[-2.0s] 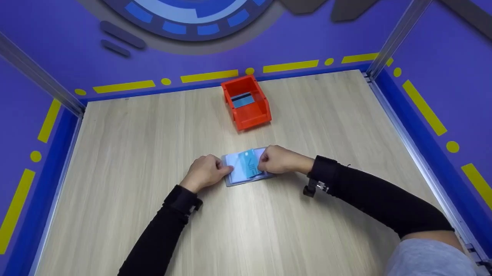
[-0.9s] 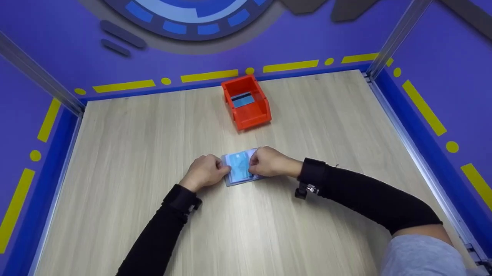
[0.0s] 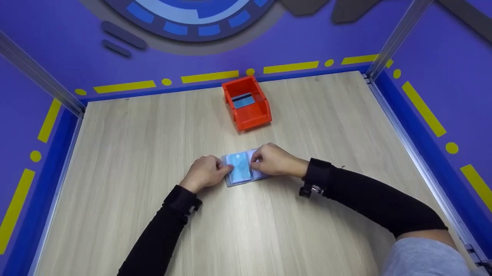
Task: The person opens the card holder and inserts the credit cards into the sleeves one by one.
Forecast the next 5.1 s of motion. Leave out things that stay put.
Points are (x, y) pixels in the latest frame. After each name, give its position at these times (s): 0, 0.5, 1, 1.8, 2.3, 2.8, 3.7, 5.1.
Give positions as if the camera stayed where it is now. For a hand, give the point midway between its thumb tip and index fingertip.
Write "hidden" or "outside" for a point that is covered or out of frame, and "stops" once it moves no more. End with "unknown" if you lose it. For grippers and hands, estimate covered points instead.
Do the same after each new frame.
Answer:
grey card holder: (249, 166) (249, 166) (250, 167) (250, 167) (258, 164) (266, 161) (249, 166) (246, 163)
teal credit card: (239, 166) (240, 167) (240, 167) (240, 167) (247, 165) (258, 163) (247, 167) hidden
right hand: (255, 169) (272, 160) (281, 159) (289, 159) (295, 153) (297, 143) (258, 154) (243, 173)

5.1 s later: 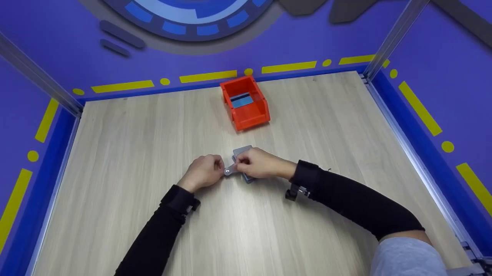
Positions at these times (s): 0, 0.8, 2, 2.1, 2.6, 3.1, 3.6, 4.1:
grey card holder: (244, 163) (245, 163) (248, 163) (249, 163) (252, 158) (257, 136) (245, 155) (245, 158)
left hand: (226, 174) (237, 173) (235, 176) (235, 176) (236, 175) stops
right hand: (242, 172) (248, 171) (255, 157) (255, 157) (256, 151) (257, 140) (243, 165) (248, 164)

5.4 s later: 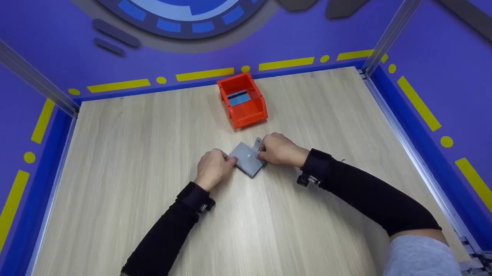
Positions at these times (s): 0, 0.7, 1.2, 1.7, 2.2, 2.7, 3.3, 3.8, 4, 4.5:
right hand: (263, 161) (260, 171) (263, 170) (269, 159) (267, 159) (256, 162) (251, 163) stops

